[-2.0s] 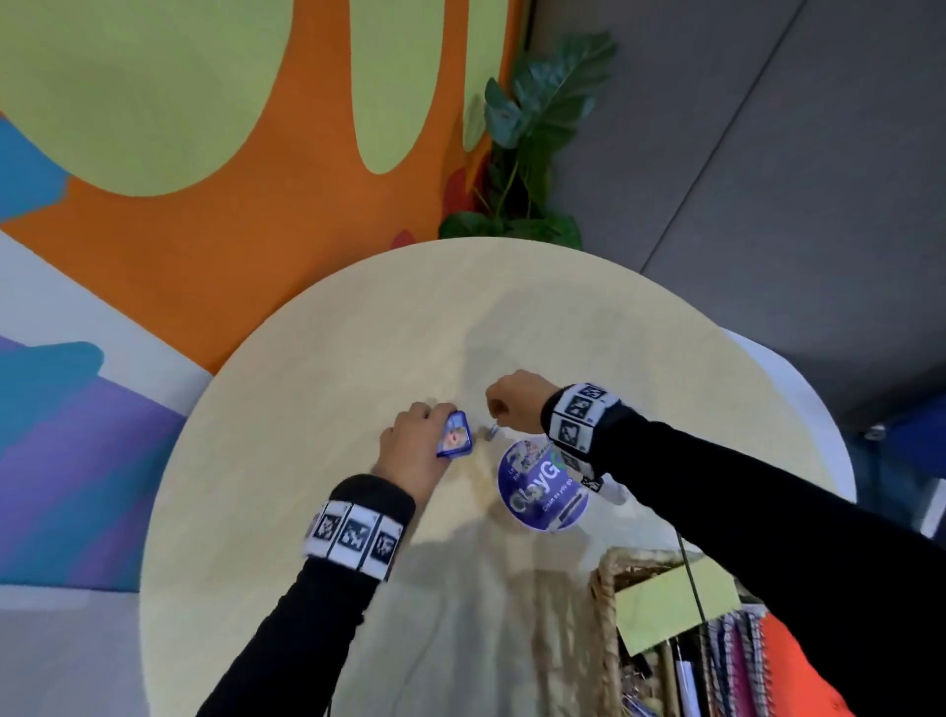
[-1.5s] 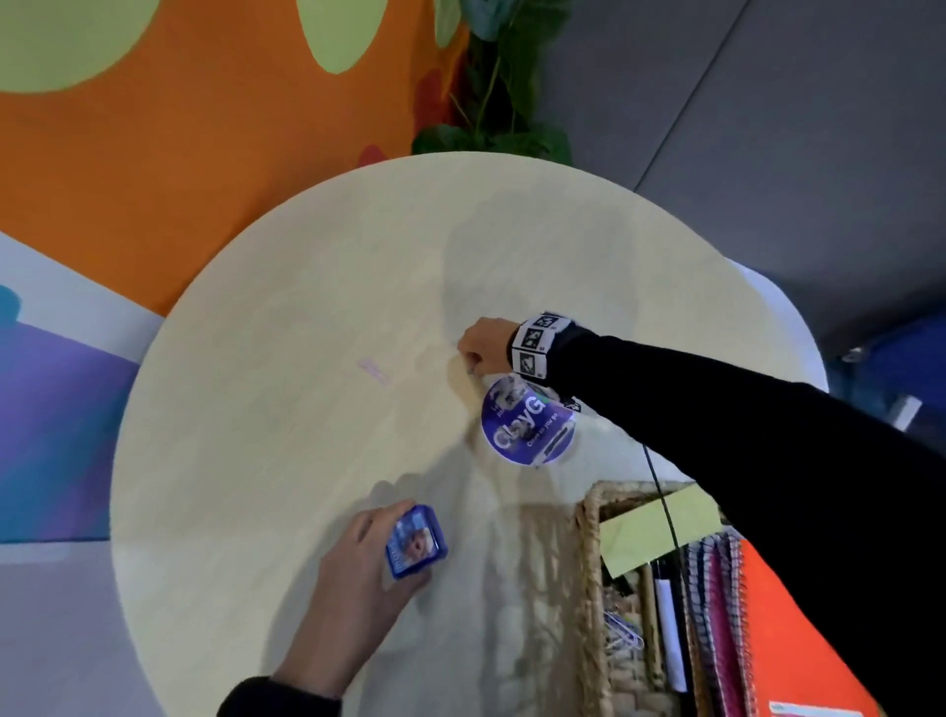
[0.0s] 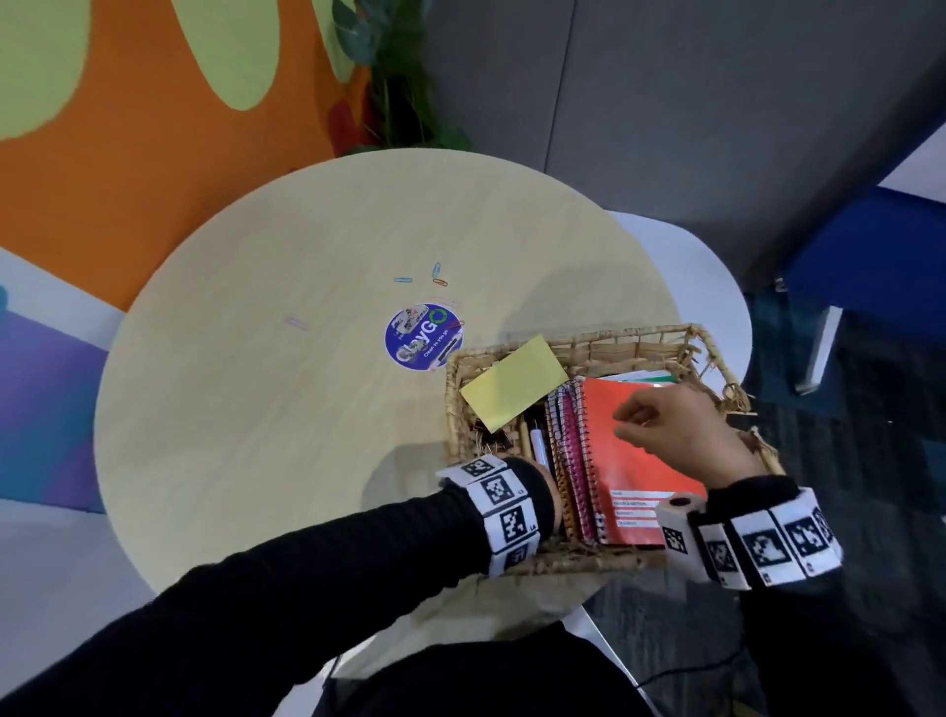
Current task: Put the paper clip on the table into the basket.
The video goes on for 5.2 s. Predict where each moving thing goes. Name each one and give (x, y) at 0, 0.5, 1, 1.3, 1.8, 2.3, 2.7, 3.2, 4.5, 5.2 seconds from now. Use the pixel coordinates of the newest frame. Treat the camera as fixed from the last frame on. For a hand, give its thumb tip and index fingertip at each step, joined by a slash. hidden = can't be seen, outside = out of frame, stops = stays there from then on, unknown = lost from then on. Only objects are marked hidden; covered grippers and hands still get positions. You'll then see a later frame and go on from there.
pink paper clip: (297, 322) (297, 322) (303, 301) (296, 307) (308, 323) (397, 336) (484, 356) hidden hidden hidden
blue paper clip: (404, 279) (404, 279) (404, 279) (404, 279) (418, 292) (439, 312) hidden hidden hidden hidden
pale pink paper clip: (446, 302) (446, 302) (446, 302) (446, 302) (446, 302) (446, 302) (446, 302) (446, 302) (446, 297) (464, 334)
pinkish red paper clip: (460, 324) (460, 324) (460, 324) (460, 324) (460, 324) (460, 324) (460, 324) (460, 324) hidden (380, 408)
right hand: (618, 425)/(616, 422) (603, 405)/(602, 404) (468, 271)/(468, 275) (413, 259)/(415, 266) (398, 278)/(402, 278) (445, 315)/(436, 316) (501, 457)/(507, 455) (585, 436)/(593, 437) (451, 285)/(459, 287) (472, 330)/(473, 330)

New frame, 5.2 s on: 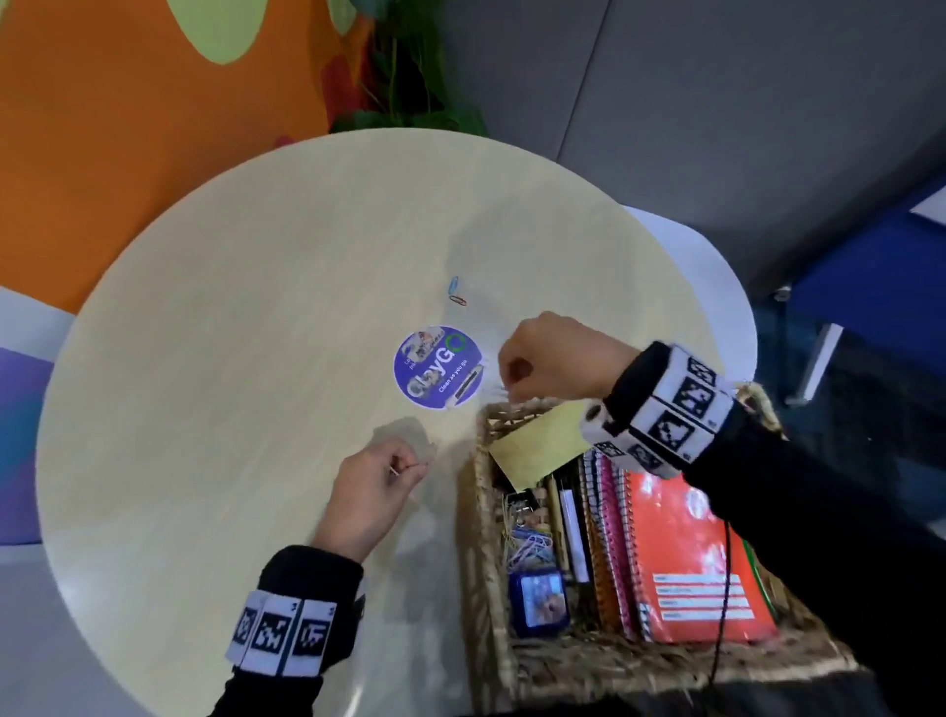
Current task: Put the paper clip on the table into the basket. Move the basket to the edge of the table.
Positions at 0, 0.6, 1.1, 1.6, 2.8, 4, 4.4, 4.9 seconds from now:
woven wicker basket: (643, 544) (643, 544) (643, 544) (643, 544) (643, 544) (643, 544) (631, 511) (563, 466)
light blue paper clip: (454, 285) (454, 285) (454, 285) (454, 285) (475, 286) hidden hidden hidden
left hand: (427, 465)/(420, 476) (533, 520)/(552, 525) (554, 546)/(543, 565) (444, 297)/(449, 295) (444, 337)/(449, 336) (545, 550)/(551, 533) (507, 537)/(481, 517) (374, 524)/(387, 549)
right hand: (515, 393)/(516, 393) (594, 510)/(604, 509) (636, 562)/(639, 558) (576, 294)/(573, 300) (481, 283)/(475, 281) (803, 566)/(790, 561) (822, 602)/(816, 629) (779, 501)/(770, 528)

